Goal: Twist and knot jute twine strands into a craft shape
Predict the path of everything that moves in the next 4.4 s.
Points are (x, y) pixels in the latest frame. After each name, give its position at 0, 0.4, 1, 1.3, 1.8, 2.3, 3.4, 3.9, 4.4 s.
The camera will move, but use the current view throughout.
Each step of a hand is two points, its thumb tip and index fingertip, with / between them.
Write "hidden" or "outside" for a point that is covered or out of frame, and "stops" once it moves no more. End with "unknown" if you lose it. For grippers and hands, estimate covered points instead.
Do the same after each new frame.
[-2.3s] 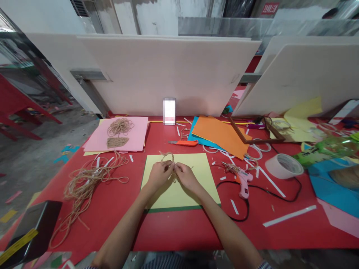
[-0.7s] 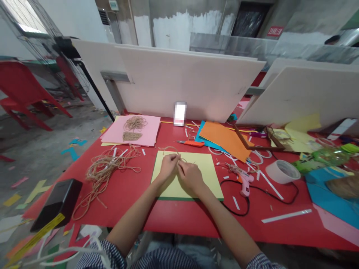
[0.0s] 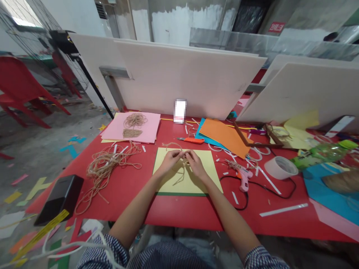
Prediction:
left hand: (187, 152)/(183, 159) (187, 155)/(184, 162) (189, 158)/(182, 166) (187, 156)/(181, 163) (183, 157)/(179, 164) (181, 154)/(178, 161) (184, 154)/(178, 164) (182, 158)/(181, 161) (183, 159)/(186, 157)
right hand: (186, 153)/(185, 157) (183, 157)/(188, 166) (184, 162)/(189, 172) (180, 163)/(185, 170) (181, 163)/(184, 169) (184, 159)/(186, 167) (184, 159)/(181, 157) (185, 158)/(183, 160) (185, 156)/(182, 156)

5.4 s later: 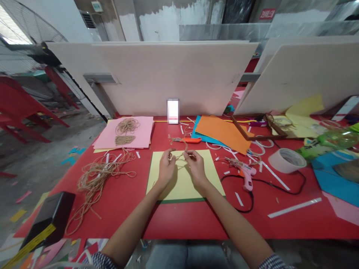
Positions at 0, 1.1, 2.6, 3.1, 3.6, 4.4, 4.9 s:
braided jute twine strands: (185, 153) (187, 154) (177, 158) (173, 157) (178, 157) (175, 154) (180, 154)
left hand: (174, 156)/(176, 151) (167, 152)/(170, 153) (179, 152)/(172, 164) (177, 152)/(176, 161) (179, 156)/(178, 164) (173, 158)/(179, 156) (177, 158)/(179, 152)

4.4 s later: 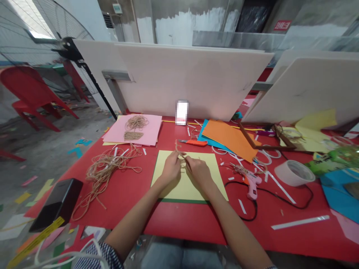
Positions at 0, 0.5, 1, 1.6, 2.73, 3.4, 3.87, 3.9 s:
braided jute twine strands: (181, 155) (186, 156) (197, 154) (184, 159) (184, 159) (178, 157) (183, 158) (183, 159)
left hand: (179, 158)/(185, 157) (182, 159)/(185, 153) (179, 158)/(181, 150) (188, 157)/(185, 166) (185, 158)/(183, 166) (181, 151)/(179, 160) unknown
right hand: (186, 162)/(185, 161) (185, 157)/(183, 159) (198, 151)/(199, 157) (186, 161)/(184, 166) (190, 157)/(191, 162) (176, 168)/(176, 169) (186, 160)/(185, 155) (186, 160)/(185, 155)

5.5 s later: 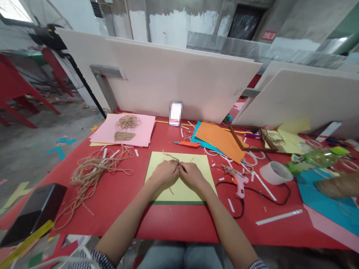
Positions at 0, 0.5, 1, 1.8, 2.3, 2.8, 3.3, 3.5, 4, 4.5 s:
braided jute twine strands: (178, 163) (178, 164) (174, 159) (182, 158) (192, 157) (177, 161) (173, 161) stops
left hand: (176, 167)/(177, 169) (175, 167)/(175, 170) (172, 161)/(179, 157) (178, 161)/(180, 155) (167, 155)/(172, 153) (177, 159)/(176, 169) (175, 156)/(169, 165) (176, 155)/(171, 163) (175, 158)/(172, 164) (179, 157)/(177, 162)
right hand: (179, 167)/(178, 172) (178, 166)/(178, 172) (181, 165)/(179, 166) (182, 159)/(180, 167) unknown

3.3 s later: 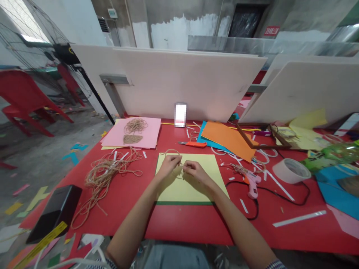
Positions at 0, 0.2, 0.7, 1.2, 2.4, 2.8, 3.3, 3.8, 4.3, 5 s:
braided jute twine strands: (181, 161) (181, 160) (182, 159) (181, 160) (187, 159) (186, 160) (181, 158) (184, 156) (189, 156) (191, 156)
left hand: (183, 156)/(177, 165) (183, 155)/(179, 163) (183, 158)/(180, 164) (187, 156)/(184, 162) (183, 162)/(185, 167) (183, 162)/(184, 167) (179, 159)/(185, 159) (183, 162)/(186, 158) (187, 168)/(189, 157) (186, 157)/(184, 169)
right hand: (181, 168)/(186, 172) (183, 167)/(188, 170) (192, 159)/(192, 165) (178, 170)/(178, 172) (188, 163)/(187, 170) (187, 164)/(187, 170) (188, 164)/(186, 167) (188, 160)/(184, 162) (190, 158)/(188, 162) (195, 155)/(193, 161)

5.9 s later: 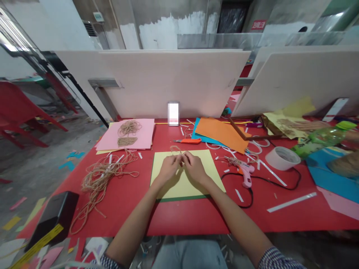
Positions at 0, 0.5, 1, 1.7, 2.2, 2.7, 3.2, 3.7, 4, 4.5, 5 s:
left hand: (181, 154)/(181, 164) (181, 156)/(177, 166) (181, 154)/(178, 164) (179, 155)/(177, 164) (176, 148)/(175, 158) (180, 157)/(180, 162) (180, 157)/(180, 165) (179, 158)/(183, 159) (180, 157)/(181, 154) (169, 155)/(173, 151) (180, 155)/(181, 162)
right hand: (183, 154)/(183, 162) (182, 158)/(182, 164) (180, 157)/(181, 164) (183, 156)/(184, 162) (179, 160)/(177, 156) (183, 158)/(180, 162) (182, 161)/(180, 165) (182, 159)/(181, 160) (184, 153)/(182, 157) (188, 149)/(191, 156) (181, 159)/(179, 162)

